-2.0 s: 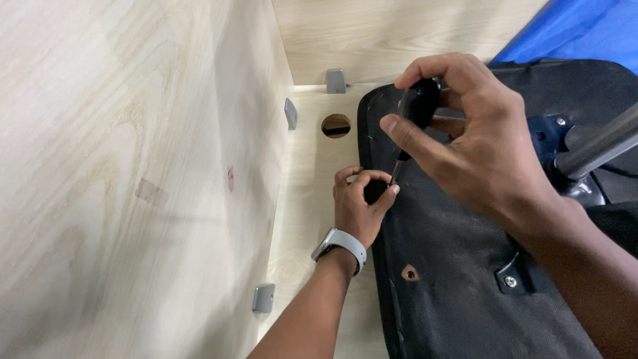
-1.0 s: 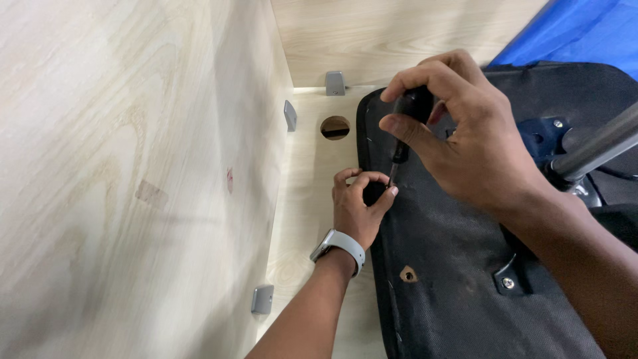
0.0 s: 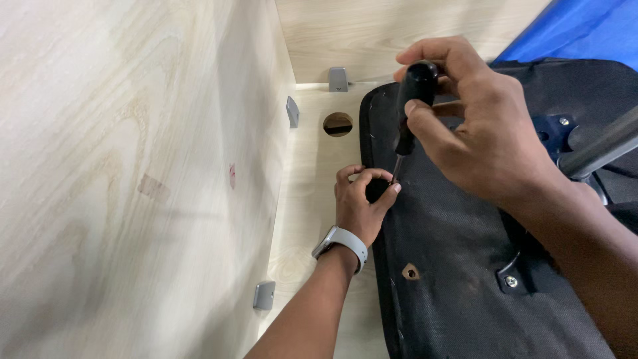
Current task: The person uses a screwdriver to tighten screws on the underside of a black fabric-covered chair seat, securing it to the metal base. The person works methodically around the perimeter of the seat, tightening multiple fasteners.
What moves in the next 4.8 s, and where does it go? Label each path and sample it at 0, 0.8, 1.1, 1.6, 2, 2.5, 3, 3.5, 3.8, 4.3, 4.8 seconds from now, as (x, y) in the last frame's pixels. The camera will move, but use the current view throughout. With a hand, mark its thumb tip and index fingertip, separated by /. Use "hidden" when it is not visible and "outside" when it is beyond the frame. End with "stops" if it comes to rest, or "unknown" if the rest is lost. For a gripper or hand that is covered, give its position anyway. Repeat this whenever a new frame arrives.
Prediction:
right hand: (416, 103)/(412, 59) (419, 104)/(411, 65) (403, 110)/(420, 76) (423, 101)/(418, 56) (399, 114)/(404, 70) (425, 113)/(414, 67) (411, 116)/(407, 75) (401, 126)/(419, 82) (406, 128)/(406, 82) (401, 129)/(406, 95) (426, 113)/(412, 72)

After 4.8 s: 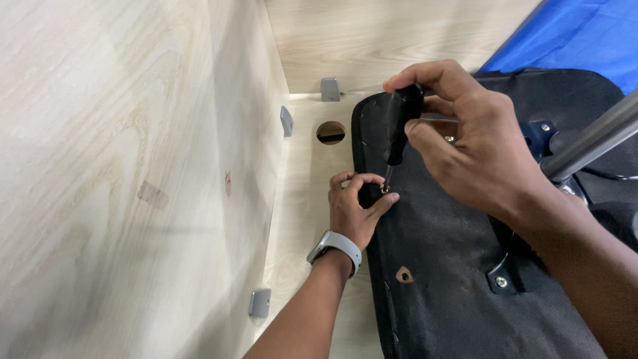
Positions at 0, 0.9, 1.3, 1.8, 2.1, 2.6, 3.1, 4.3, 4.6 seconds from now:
right hand: (414, 120)/(399, 83) (403, 138)/(403, 96) (407, 134)/(400, 95) (395, 138)/(401, 107) (401, 133)/(393, 85) (394, 134)/(396, 102) (418, 127)/(400, 88) (413, 120)/(399, 78) (392, 130)/(405, 98)

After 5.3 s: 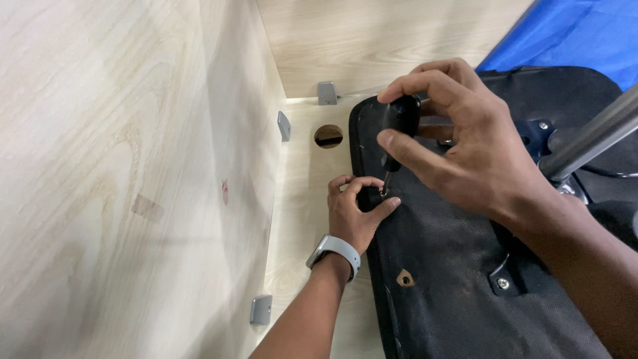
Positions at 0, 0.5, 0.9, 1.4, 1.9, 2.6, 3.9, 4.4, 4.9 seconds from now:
right hand: (388, 136)/(388, 100) (410, 127)/(395, 91) (393, 132)/(390, 100) (386, 139)/(394, 99) (416, 122)/(399, 89) (417, 122)/(404, 87) (399, 124)/(395, 92) (394, 123)/(396, 97) (409, 118)/(404, 79)

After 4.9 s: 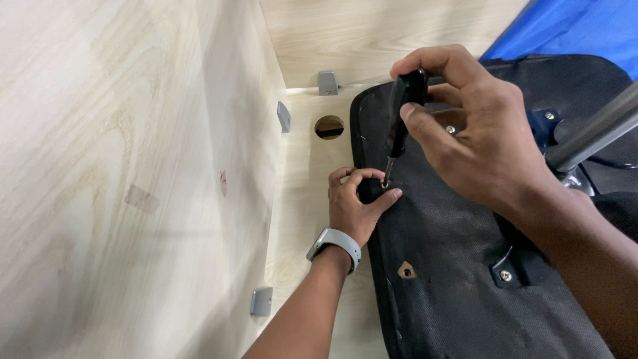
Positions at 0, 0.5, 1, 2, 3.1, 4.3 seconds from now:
right hand: (410, 108)/(405, 66) (403, 112)/(401, 78) (390, 121)/(401, 83) (399, 115)/(394, 76) (397, 127)/(400, 82) (408, 115)/(397, 75)

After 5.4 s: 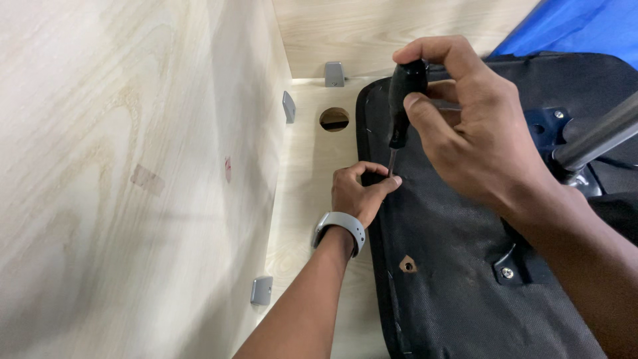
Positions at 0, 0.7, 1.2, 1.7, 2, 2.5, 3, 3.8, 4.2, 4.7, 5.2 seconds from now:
black-handled screwdriver: (401, 117) (395, 120) (401, 121) (396, 120) (394, 121) (396, 120) (399, 122) (393, 123) (383, 121) (393, 118) (393, 116)
right hand: (413, 97)/(408, 60) (410, 96)/(392, 64) (399, 103)/(403, 73) (400, 104)/(399, 64) (391, 101)/(392, 69) (411, 94)/(393, 63) (408, 96)/(395, 70) (382, 112)/(389, 71) (387, 99)/(374, 66) (372, 100)/(393, 80) (387, 98)/(391, 67)

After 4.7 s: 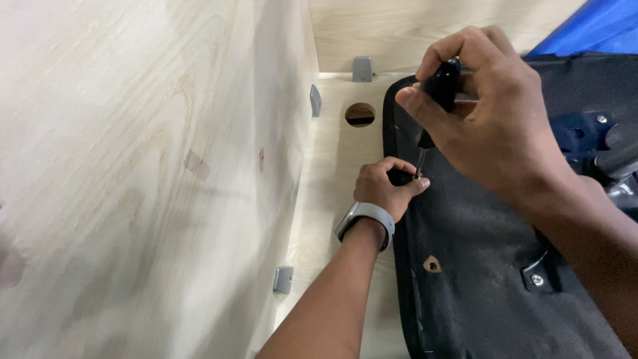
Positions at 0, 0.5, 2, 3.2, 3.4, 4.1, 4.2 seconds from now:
black-handled screwdriver: (432, 117) (433, 114) (441, 113) stops
right hand: (410, 97)/(435, 78) (428, 96)/(435, 65) (423, 94)/(445, 65) (432, 101)/(448, 71) (431, 95)/(456, 72) (444, 92)/(453, 62) (439, 90)/(451, 60)

